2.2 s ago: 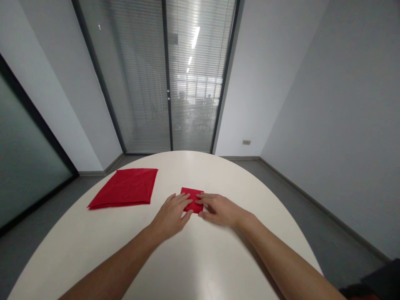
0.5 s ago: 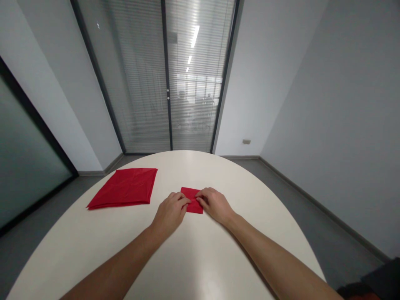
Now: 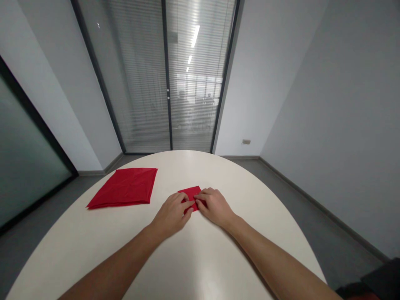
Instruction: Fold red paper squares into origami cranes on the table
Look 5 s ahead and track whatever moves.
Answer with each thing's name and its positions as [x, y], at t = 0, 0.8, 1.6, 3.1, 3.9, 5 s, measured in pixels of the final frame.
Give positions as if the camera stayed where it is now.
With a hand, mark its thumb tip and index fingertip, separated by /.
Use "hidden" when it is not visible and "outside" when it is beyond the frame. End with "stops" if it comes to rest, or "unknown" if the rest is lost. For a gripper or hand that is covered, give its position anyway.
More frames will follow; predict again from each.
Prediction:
left hand: [191, 208]/[196, 206] [187, 209]/[196, 207] [190, 214]/[198, 206] [191, 207]/[192, 203] [184, 203]/[190, 197] [187, 206]/[193, 199]
right hand: [198, 200]/[194, 201] [198, 215]/[191, 197] [197, 213]/[193, 194] [198, 207]/[197, 207] [201, 203]/[194, 202] [199, 211]/[190, 210]

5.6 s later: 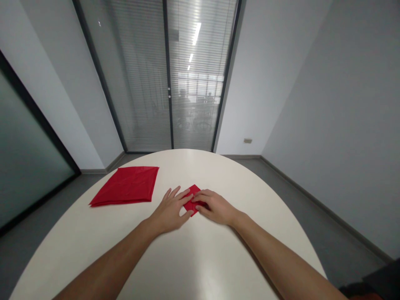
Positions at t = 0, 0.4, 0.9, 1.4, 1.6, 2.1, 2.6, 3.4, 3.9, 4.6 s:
right hand: [197, 207]/[190, 203] [198, 207]/[190, 201] [197, 209]/[191, 198] [194, 214]/[190, 197] [197, 210]/[191, 197] [196, 209]/[193, 191] [201, 198]/[195, 194] [200, 204]/[193, 192] [200, 201]/[200, 186] [205, 201]/[201, 198]

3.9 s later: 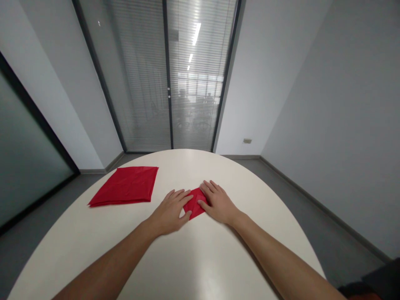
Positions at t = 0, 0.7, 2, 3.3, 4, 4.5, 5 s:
partly folded red origami paper: [194, 203] [194, 204] [194, 205] [197, 204] [194, 207] [197, 205] [199, 210]
left hand: [190, 212]/[195, 197] [190, 211]/[192, 189] [184, 195]/[186, 196] [187, 193]/[188, 190] [182, 200]/[187, 194] [185, 191]/[188, 192] [190, 196]/[191, 192]
right hand: [200, 201]/[200, 186] [205, 201]/[200, 198] [204, 198]/[205, 196] [206, 192]/[207, 189] [202, 195]/[202, 194] [205, 193]/[205, 191] [203, 195]/[202, 179]

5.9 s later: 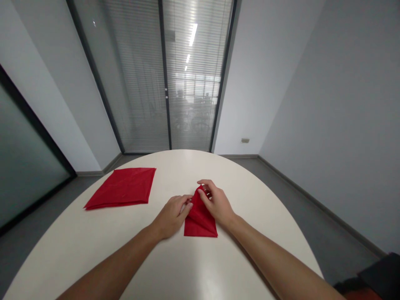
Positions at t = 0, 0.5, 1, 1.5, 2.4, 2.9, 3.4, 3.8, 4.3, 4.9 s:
partly folded red origami paper: [199, 215] [199, 215] [199, 215] [195, 212] [194, 211] [194, 211] [192, 211] [190, 211] [191, 214] [193, 219]
left hand: [192, 203]/[196, 199] [191, 204]/[191, 210] [189, 203]/[189, 210] [186, 201]/[186, 204] [185, 203]/[187, 185] [186, 201]/[186, 199] [185, 201]/[184, 195] [184, 200]/[182, 189] [186, 199]/[189, 198] [189, 201]/[192, 202]
right hand: [201, 191]/[197, 184] [197, 192]/[197, 182] [198, 188]/[197, 188] [191, 212]/[194, 184] [201, 201]/[199, 201] [196, 195]/[200, 200] [198, 198]/[197, 190] [193, 205]/[191, 193] [194, 198]/[190, 195] [193, 195]/[191, 194]

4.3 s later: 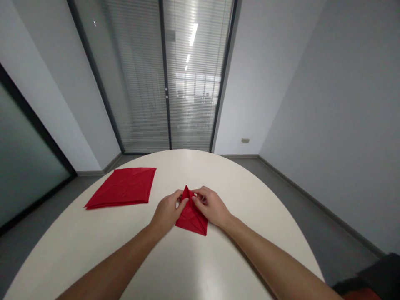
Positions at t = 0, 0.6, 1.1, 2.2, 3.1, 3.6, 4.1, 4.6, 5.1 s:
partly folded red origami paper: [191, 213] [193, 218] [193, 222] [194, 225] [196, 212] [196, 208] [194, 202] [191, 199] [191, 195]
left hand: [186, 198]/[188, 198] [189, 201]/[191, 202] [185, 194]/[189, 191] [186, 194]/[187, 193] [198, 221]/[202, 209] [193, 217]/[201, 205] [188, 213]/[197, 202] [189, 212]/[193, 200] [188, 206]/[194, 204]
right hand: [194, 197]/[189, 194] [192, 194]/[190, 193] [191, 198]/[188, 196] [191, 198]/[189, 199] [202, 192]/[200, 186] [199, 200]/[199, 187] [195, 207]/[196, 188] [196, 214]/[191, 198] [197, 211]/[191, 202]

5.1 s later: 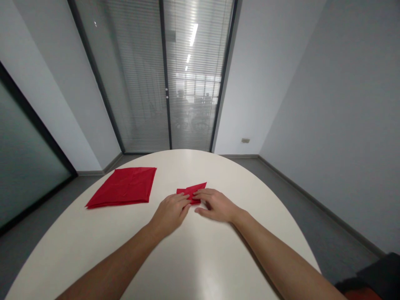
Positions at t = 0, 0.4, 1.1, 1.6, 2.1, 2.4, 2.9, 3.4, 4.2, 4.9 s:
partly folded red origami paper: [191, 194] [192, 196] [193, 193] [192, 189] [195, 199] [197, 202] [196, 199] [196, 199] [192, 196] [193, 195]
left hand: [189, 205]/[194, 203] [190, 203]/[197, 201] [183, 197]/[184, 197] [178, 189]/[178, 188] [180, 198]/[181, 189] [182, 204]/[185, 198] [189, 208]/[198, 196] [191, 211]/[198, 200] [188, 207]/[192, 200] [186, 204]/[190, 204]
right hand: [197, 209]/[191, 201] [198, 205]/[193, 200] [202, 193]/[202, 195] [203, 190]/[204, 189] [206, 187]/[209, 189] [207, 189]/[210, 187] [195, 203]/[192, 192] [200, 199]/[198, 186] [198, 205]/[193, 197] [199, 199]/[198, 200]

